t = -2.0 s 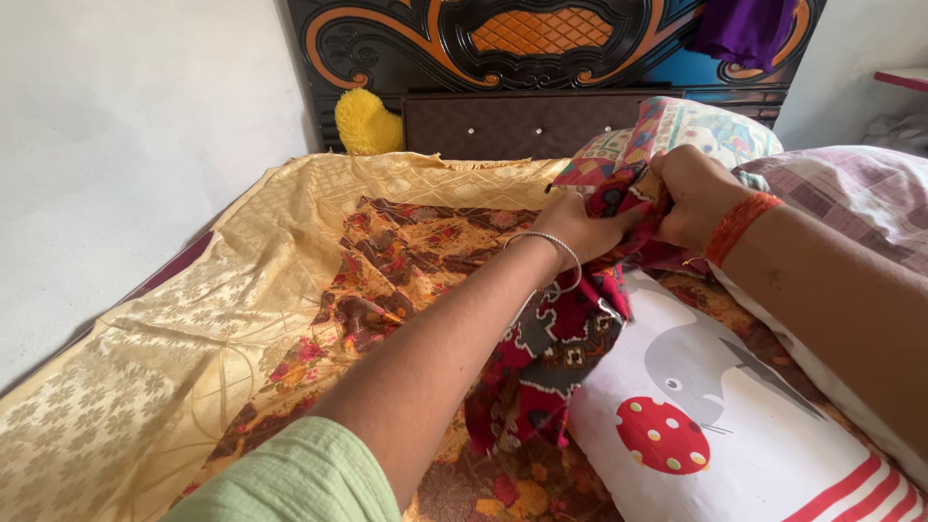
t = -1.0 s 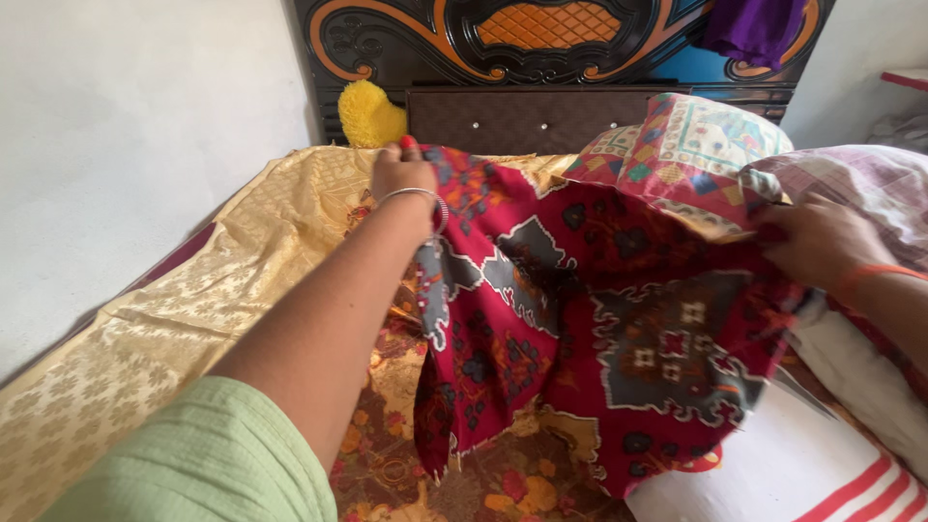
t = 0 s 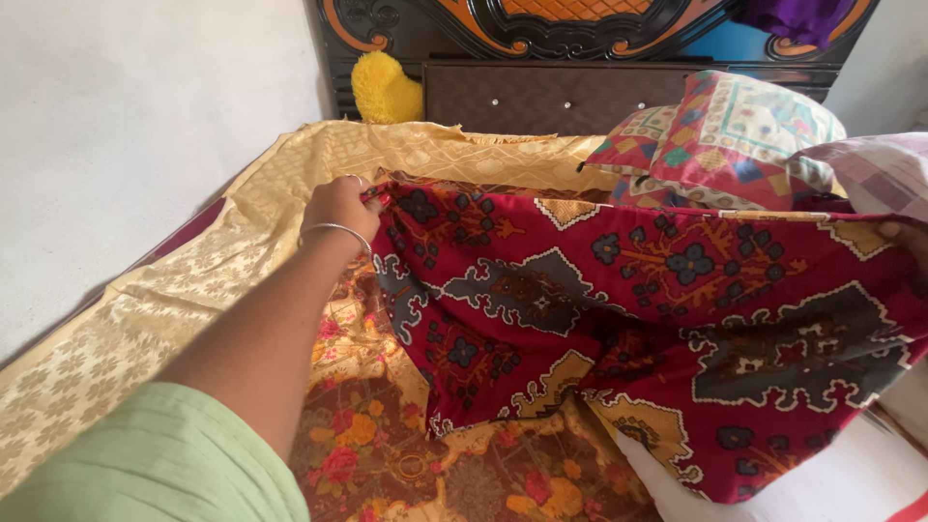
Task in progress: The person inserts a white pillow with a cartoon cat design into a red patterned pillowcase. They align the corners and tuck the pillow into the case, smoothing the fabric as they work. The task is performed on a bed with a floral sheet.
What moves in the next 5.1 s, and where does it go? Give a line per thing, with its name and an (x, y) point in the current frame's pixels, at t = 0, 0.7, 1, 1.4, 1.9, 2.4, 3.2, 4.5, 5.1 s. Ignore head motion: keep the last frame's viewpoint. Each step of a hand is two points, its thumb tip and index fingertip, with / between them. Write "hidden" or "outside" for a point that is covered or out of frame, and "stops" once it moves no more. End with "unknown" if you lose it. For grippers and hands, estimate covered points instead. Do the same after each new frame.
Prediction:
red patterned pillowcase: (631, 319) (589, 341) (517, 326) (418, 304) (390, 291) (376, 274) (430, 306) (418, 288) (415, 286)
white cartoon-print pillow: (826, 479) (826, 479) (826, 479) (826, 479) (826, 479) (826, 479) (826, 479) (720, 347) (767, 387)
left hand: (379, 203)/(367, 188) (435, 225)/(424, 242) (467, 235)/(460, 232) (367, 170)/(376, 187) (292, 174)/(251, 168) (239, 200)/(201, 178) (415, 255)/(388, 200) (474, 374)/(470, 369) (471, 341)/(461, 328)
right hand: (872, 221)/(846, 219) (699, 203)/(680, 195) (505, 177)/(493, 174) (384, 195)/(409, 176) (463, 183)/(455, 177) (552, 228)/(546, 221) (560, 264)/(587, 240) (623, 365)/(611, 308) (628, 477)/(622, 407)

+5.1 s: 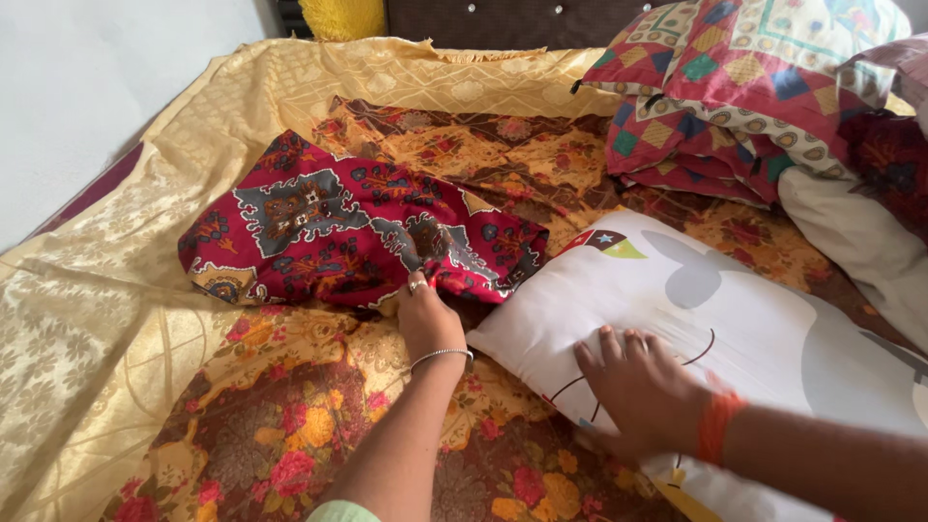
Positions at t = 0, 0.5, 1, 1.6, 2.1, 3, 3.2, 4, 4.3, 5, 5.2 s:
red patterned pillowcase: (362, 229) (340, 230) (342, 226) (370, 242) (365, 246) (363, 264) (369, 263) (376, 268) (380, 274) (382, 267) (382, 265)
white cartoon-print pillow: (761, 362) (537, 321) (537, 321) (537, 321) (661, 373) (740, 456) (740, 447) (777, 427) (787, 430) (795, 420) (784, 410)
left hand: (431, 288)/(420, 273) (446, 246)/(422, 244) (392, 269)/(390, 229) (431, 351)/(451, 301) (435, 353)/(441, 337) (501, 420)/(512, 405) (503, 410)/(507, 393) (483, 383)/(472, 374) (486, 398)/(467, 374) (478, 379)/(439, 314) (494, 361)/(463, 290)
right hand: (598, 429)/(596, 353) (502, 212)/(533, 209) (532, 140)/(525, 130) (519, 288)/(538, 262) (525, 398)/(512, 313) (577, 341)/(561, 274) (574, 348)/(562, 286) (557, 380)/(547, 319) (562, 390)/(547, 328) (526, 383)/(515, 341) (496, 350)/(481, 327)

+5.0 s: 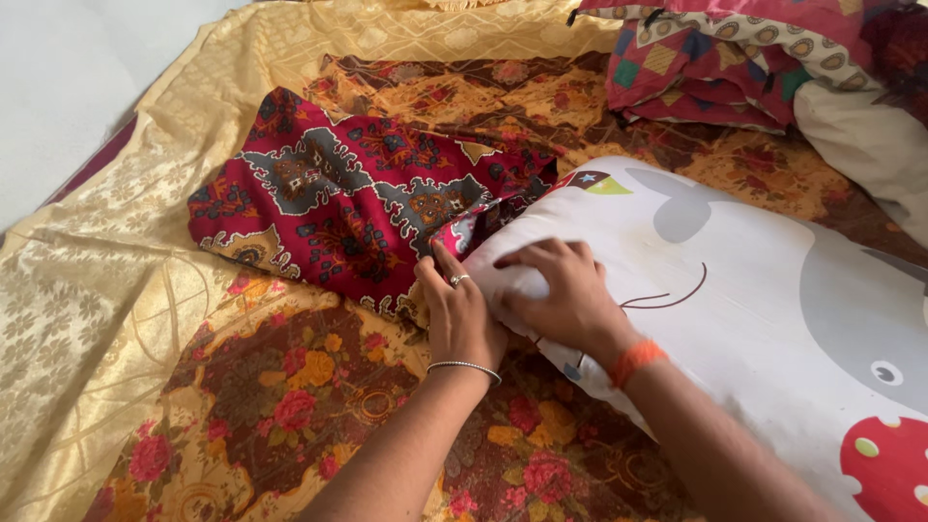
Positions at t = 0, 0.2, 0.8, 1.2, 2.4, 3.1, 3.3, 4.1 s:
red patterned pillowcase: (365, 200) (364, 196) (373, 191) (372, 198) (374, 203) (396, 187) (388, 190) (379, 193)
white cartoon-print pillow: (790, 319) (782, 316) (660, 338) (660, 338) (660, 338) (768, 301) (776, 306) (741, 327)
left hand: (471, 308)/(427, 244) (484, 287)/(446, 216) (492, 284)/(473, 222) (497, 299)/(500, 230) (497, 295)/(489, 246) (459, 320)/(432, 290) (468, 310)/(446, 293) (460, 302)/(439, 281)
right hand: (516, 305)/(504, 266) (489, 279)/(473, 260) (503, 209)/(511, 161) (561, 159)/(564, 163) (544, 171)/(555, 158) (512, 339)/(498, 254) (554, 328)/(528, 258) (519, 336)/(490, 285)

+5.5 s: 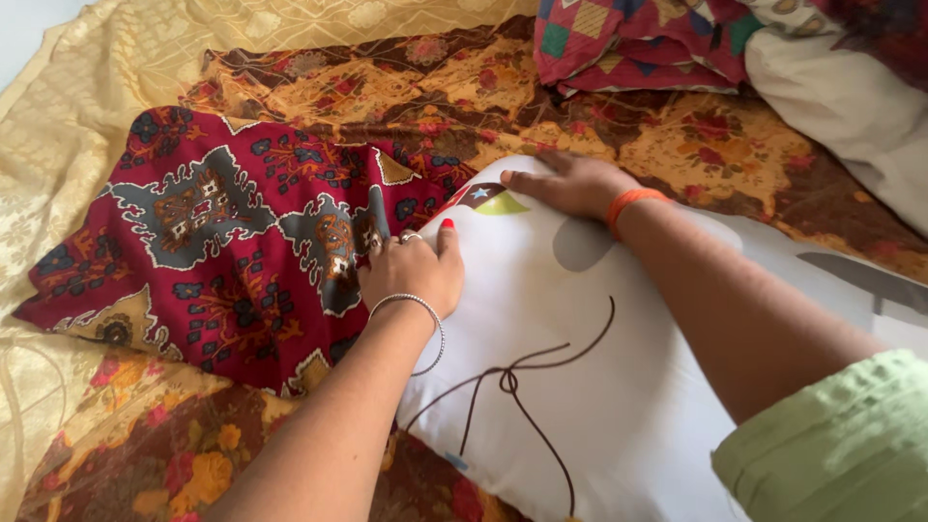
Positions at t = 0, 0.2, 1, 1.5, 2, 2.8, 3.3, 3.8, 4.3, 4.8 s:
red patterned pillowcase: (261, 239) (264, 242) (211, 224) (290, 293) (309, 271) (287, 257) (283, 261) (291, 261) (279, 270) (284, 289)
white cartoon-print pillow: (682, 377) (683, 373) (668, 371) (667, 367) (664, 369) (689, 419) (776, 418) (781, 423) (781, 429) (754, 421)
left hand: (445, 229)/(413, 245) (420, 229)/(399, 245) (406, 182)/(384, 168) (406, 90)/(410, 80) (484, 100)/(480, 88) (498, 205)/(463, 187) (394, 342)/(367, 327) (363, 380)/(339, 359) (392, 371)/(354, 354) (466, 406)/(444, 385)
right hand: (504, 180)/(545, 152) (521, 174)/(557, 205) (517, 177)/(555, 142) (486, 182)/(537, 140) (477, 189)/(509, 127) (526, 179)/(536, 162) (475, 407)/(481, 307) (482, 471)/(476, 372) (484, 428)/(469, 365) (468, 399)/(480, 376)

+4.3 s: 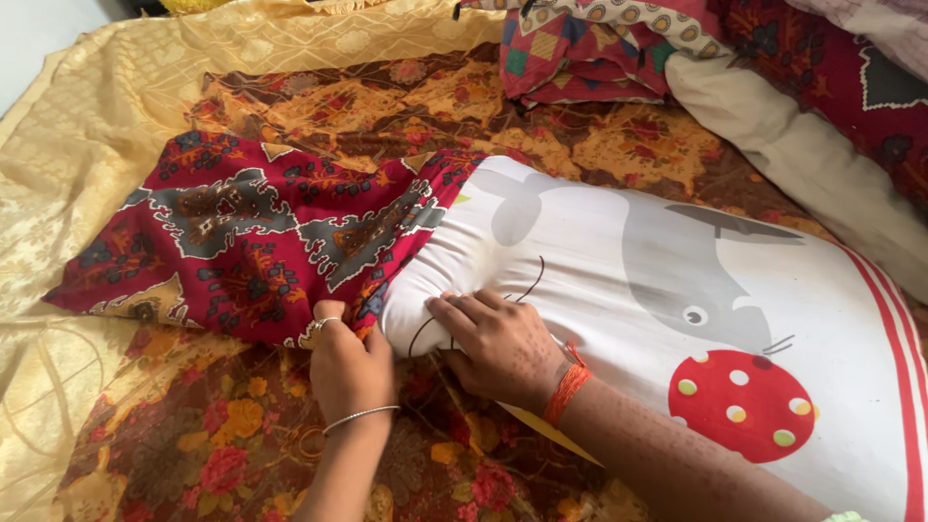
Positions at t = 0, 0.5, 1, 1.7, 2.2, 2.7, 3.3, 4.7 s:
red patterned pillowcase: (278, 239) (287, 248) (287, 249) (281, 236) (317, 285) (307, 271) (327, 275) (271, 203)
white cartoon-print pillow: (652, 319) (640, 322) (643, 325) (610, 321) (598, 310) (606, 307) (601, 314) (605, 326)
left hand: (373, 321)/(341, 308) (434, 335)/(416, 323) (427, 278)/(387, 256) (421, 183)/(407, 164) (390, 122)/(374, 106) (381, 73)/(364, 66) (450, 96)/(440, 92) (419, 132)/(414, 119)
right hand: (449, 348)/(435, 300) (436, 333)/(444, 315) (462, 282)/(454, 243) (480, 187)/(514, 180) (457, 193)/(473, 137) (443, 194)/(472, 145) (438, 195)/(449, 143) (466, 206)/(502, 186)

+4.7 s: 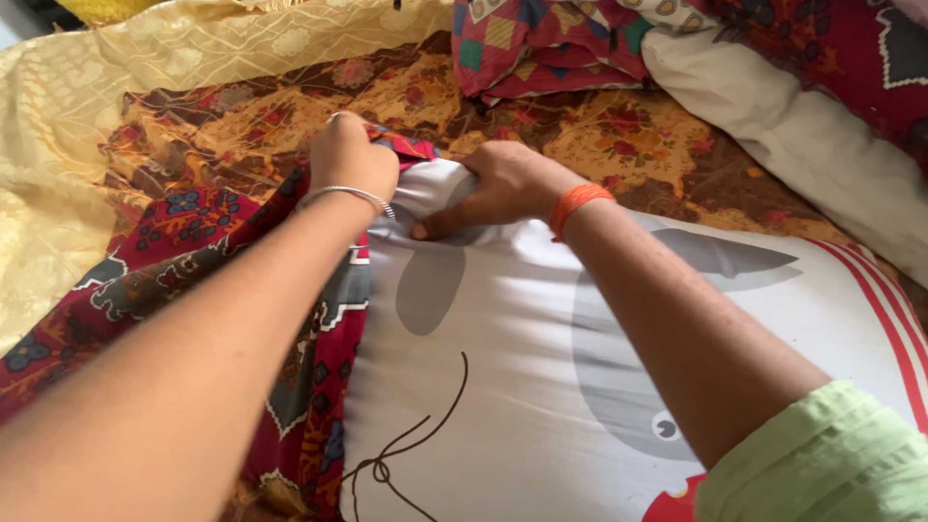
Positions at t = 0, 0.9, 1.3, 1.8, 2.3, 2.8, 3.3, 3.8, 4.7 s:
red patterned pillowcase: (188, 246) (277, 344) (228, 266) (253, 288) (252, 288) (265, 284) (261, 279) (258, 319) (290, 295)
white cartoon-print pillow: (609, 377) (602, 396) (599, 394) (599, 388) (617, 410) (622, 399) (607, 383) (600, 371) (598, 372)
left hand: (369, 143)/(363, 127) (363, 94)/(347, 103) (489, 162)/(465, 154) (449, 233)/(393, 201) (320, 318)/(282, 285) (260, 403)/(243, 398) (244, 356)/(208, 330) (342, 369)/(351, 403) (249, 320)/(242, 333)
right hand: (425, 238)/(473, 203) (399, 246)/(440, 208) (425, 246)/(430, 195) (461, 221)/(489, 190) (366, 425)/(391, 306) (367, 443)/(353, 368) (354, 397)/(331, 310) (354, 379)/(355, 347) (348, 451)/(351, 357)

